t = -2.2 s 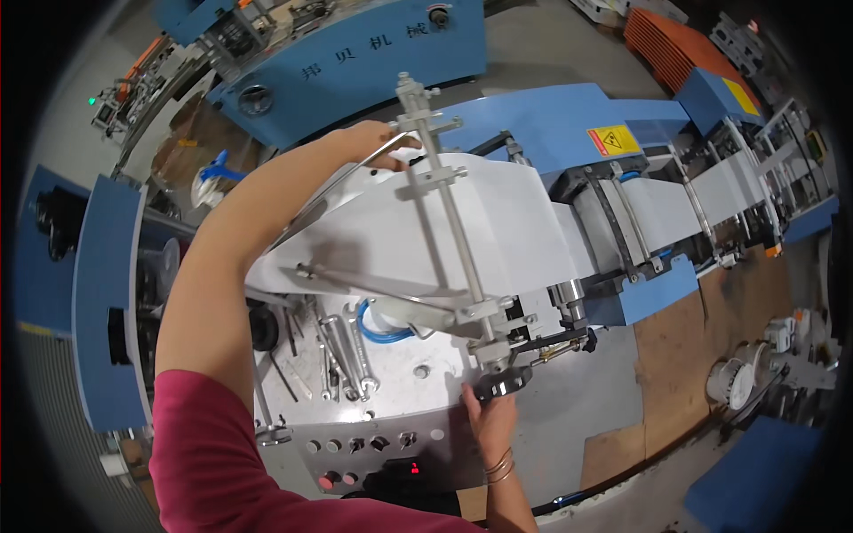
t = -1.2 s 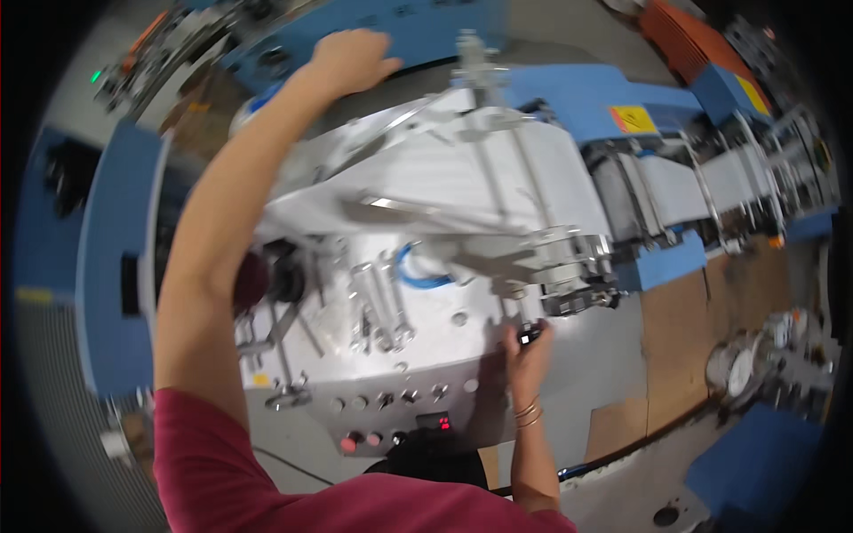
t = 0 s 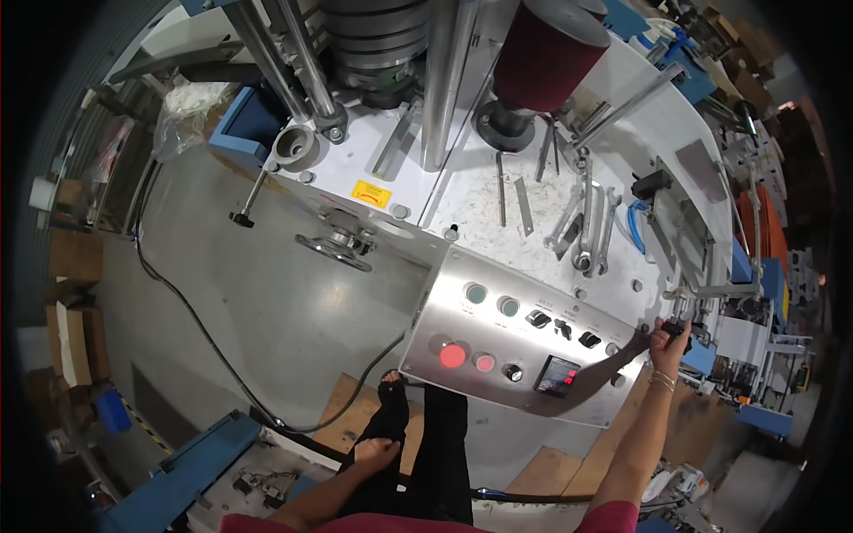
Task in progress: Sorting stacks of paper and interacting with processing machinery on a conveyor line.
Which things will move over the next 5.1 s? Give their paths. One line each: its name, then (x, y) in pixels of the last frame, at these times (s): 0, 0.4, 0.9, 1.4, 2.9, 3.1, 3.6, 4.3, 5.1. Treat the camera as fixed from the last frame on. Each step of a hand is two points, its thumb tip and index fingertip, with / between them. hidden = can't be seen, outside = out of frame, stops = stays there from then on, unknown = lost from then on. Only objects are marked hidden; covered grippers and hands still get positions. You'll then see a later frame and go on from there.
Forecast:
right hand: (688, 319)/(668, 320) (689, 317)/(671, 321) (679, 313)/(675, 318) (684, 310)/(669, 318) (661, 314)/(667, 325) (644, 311)/(653, 320) (643, 317)/(643, 327) (639, 324)/(648, 327) (639, 319)/(651, 322)

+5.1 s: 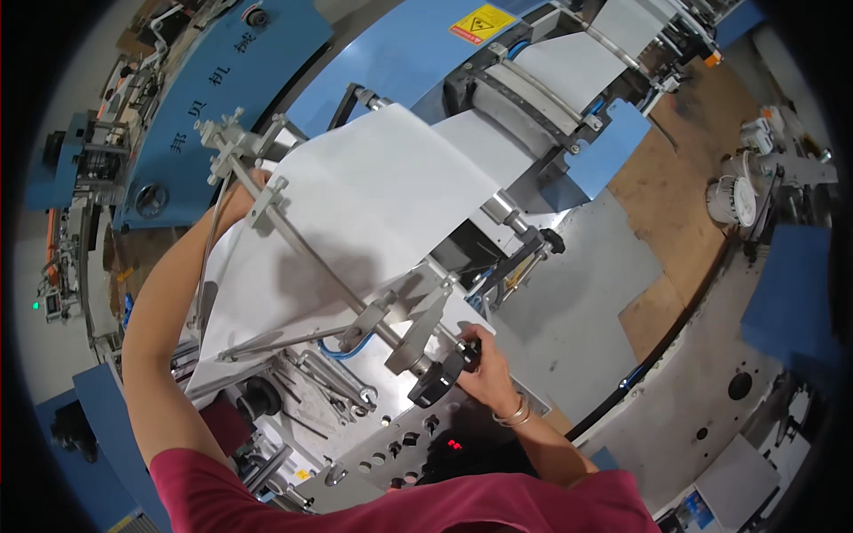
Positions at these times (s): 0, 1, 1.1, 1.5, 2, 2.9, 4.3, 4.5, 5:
red cylindrical weight: hidden hidden hidden hidden hidden (170, 446) (182, 437) (183, 445) (174, 470)
left hand: (277, 192)/(271, 193) (191, 260)/(177, 242) (177, 297)/(161, 281) (389, 516)/(381, 507) outside/(407, 532) outside (225, 506)/(224, 503) (215, 507)/(213, 502) (207, 498)/(189, 488)
right hand: (444, 365)/(470, 324) (476, 377)/(505, 334) (473, 393)/(498, 354) (425, 489)/(425, 471) (395, 504)/(388, 490) (319, 508)/(319, 502) (179, 438)/(173, 432) (174, 443)/(170, 436) (200, 501)/(195, 498)

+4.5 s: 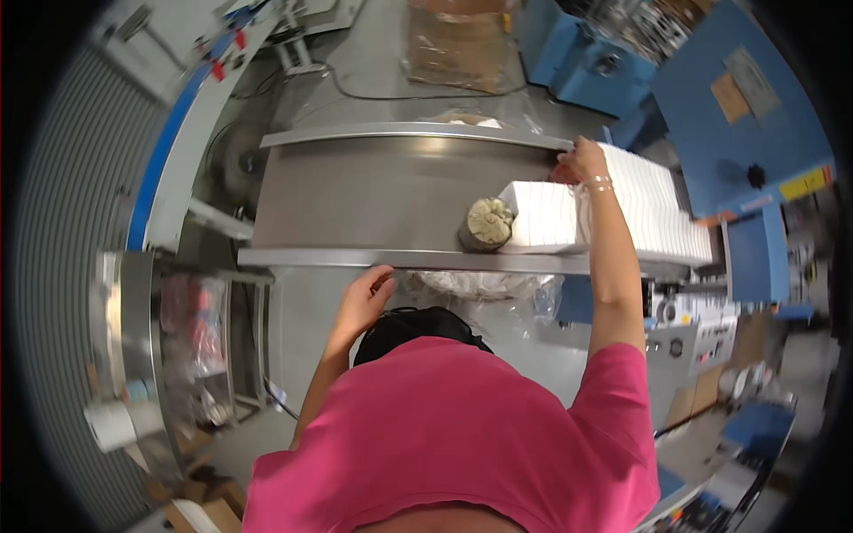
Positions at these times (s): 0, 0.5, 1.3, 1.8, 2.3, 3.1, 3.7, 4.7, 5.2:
yellow-topped cylindrical weight: (486, 224) (487, 229) (425, 170) stops
long stack of white napkins: (573, 220) (588, 223) (584, 220) (579, 224) (581, 226) (577, 221) (574, 220) (441, 212) (453, 205)
left hand: (390, 283)/(388, 272) (480, 253)/(484, 203) (504, 261)/(498, 221) (510, 249)/(494, 205) (501, 232)/(475, 197) (495, 228)/(480, 199) (533, 207)/(500, 192) (367, 220)/(353, 197) (384, 215)/(360, 198)
right hand: (560, 156)/(573, 150) (499, 243)/(508, 227) (506, 258)/(514, 230) (653, 267)/(662, 261) (661, 260)/(671, 251) (665, 245)/(663, 250) (650, 234)/(653, 242) (526, 229)/(537, 204) (534, 204)/(556, 181)

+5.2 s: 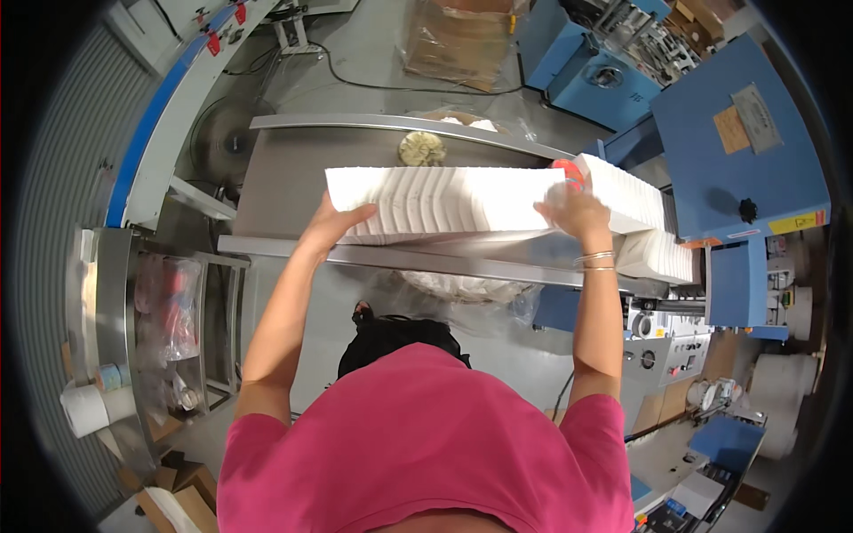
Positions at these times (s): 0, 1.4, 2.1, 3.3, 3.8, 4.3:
long stack of white napkins: (444, 203) (454, 201) (395, 204) (124, 260) (117, 318) (112, 335)
left hand: (374, 208)/(349, 187) (356, 203)/(338, 185) (295, 180)/(301, 182) (109, 310)/(108, 297) (102, 356)/(116, 357) (113, 366)/(135, 371)
right hand: (526, 210)/(549, 188) (582, 193)/(585, 202) (534, 193)/(515, 200) (154, 197)/(163, 173) (108, 262)/(116, 259) (85, 304)/(91, 293)

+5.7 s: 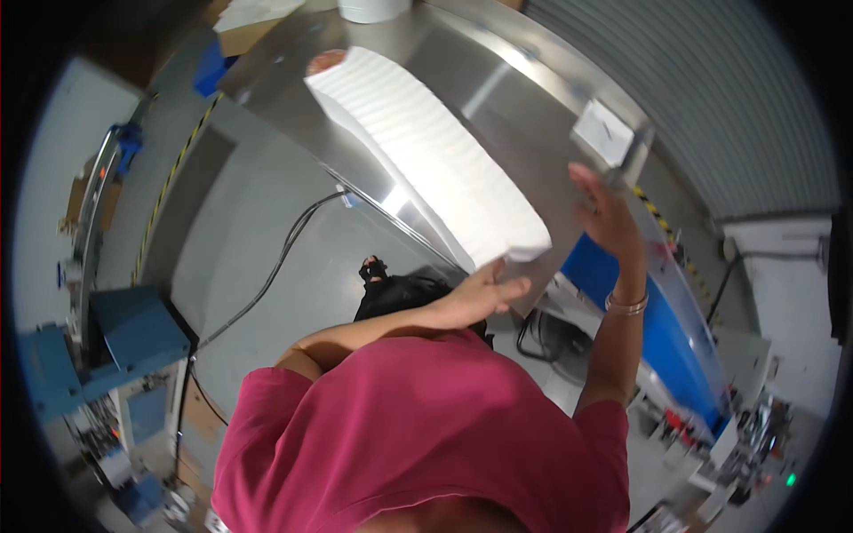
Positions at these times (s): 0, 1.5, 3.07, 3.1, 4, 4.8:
small white napkin bundle: hidden (534, 264) (692, 374) (692, 374) (692, 374) hidden
small white napkin bundle: hidden hidden (633, 295) (634, 298) (694, 371) (694, 371)
small white napkin bundle: hidden hidden hidden hidden (596, 261) (680, 354)
left hand: (527, 286)/(506, 260) (495, 267)/(523, 261) (490, 239)/(510, 225) (490, 238)/(510, 225) (482, 227)/(500, 211) (475, 220)/(492, 205)
right hand: (571, 204)/(569, 167) (527, 272)/(539, 247) (644, 289)/(660, 306) (645, 291)/(661, 306) (603, 269)/(616, 270) (626, 267)/(632, 276)

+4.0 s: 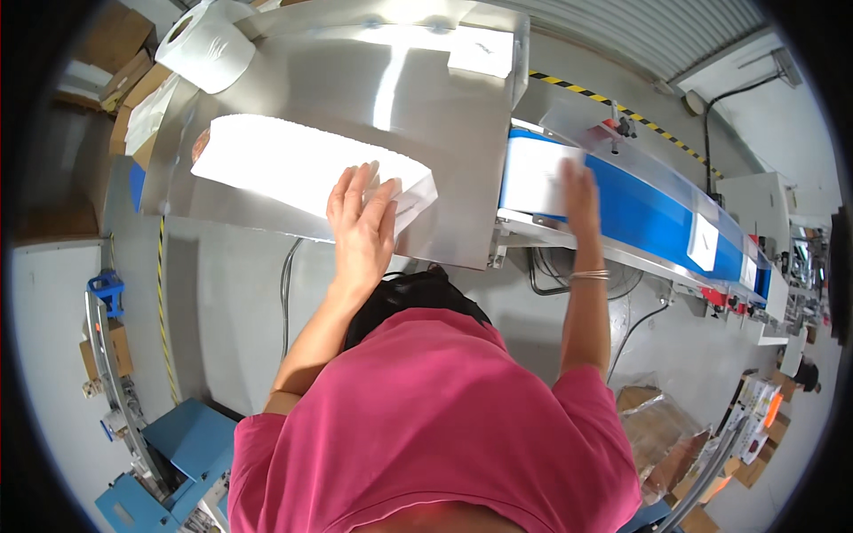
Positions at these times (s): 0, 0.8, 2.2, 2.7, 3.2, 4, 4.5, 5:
small white napkin bundle: (540, 176) (680, 228) (680, 228) hidden hidden hidden hidden hidden
small white napkin bundle: hidden (560, 172) (724, 241) (724, 241) (724, 241) (724, 241) hidden hidden
small white napkin bundle: hidden hidden (372, 174) (574, 178) (713, 227) stops
small white napkin bundle: hidden hidden hidden hidden (431, 172) (633, 168) stops
small white napkin bundle: hidden hidden hidden hidden hidden (396, 184) (586, 185) (641, 201)
left hand: (388, 207)/(393, 184) (379, 204)/(385, 182) (368, 195)/(376, 174) (361, 192)/(368, 173) (352, 188)/(349, 164) (350, 187)/(344, 169) (336, 183)/(343, 163) (323, 178)/(321, 155)
right hand: (553, 180)/(569, 174) (578, 166)/(591, 172) (413, 198)/(408, 168) (572, 170)/(598, 159) (488, 166)/(494, 157) (425, 178)/(428, 160) (552, 158)/(580, 145) (455, 162)/(464, 163)

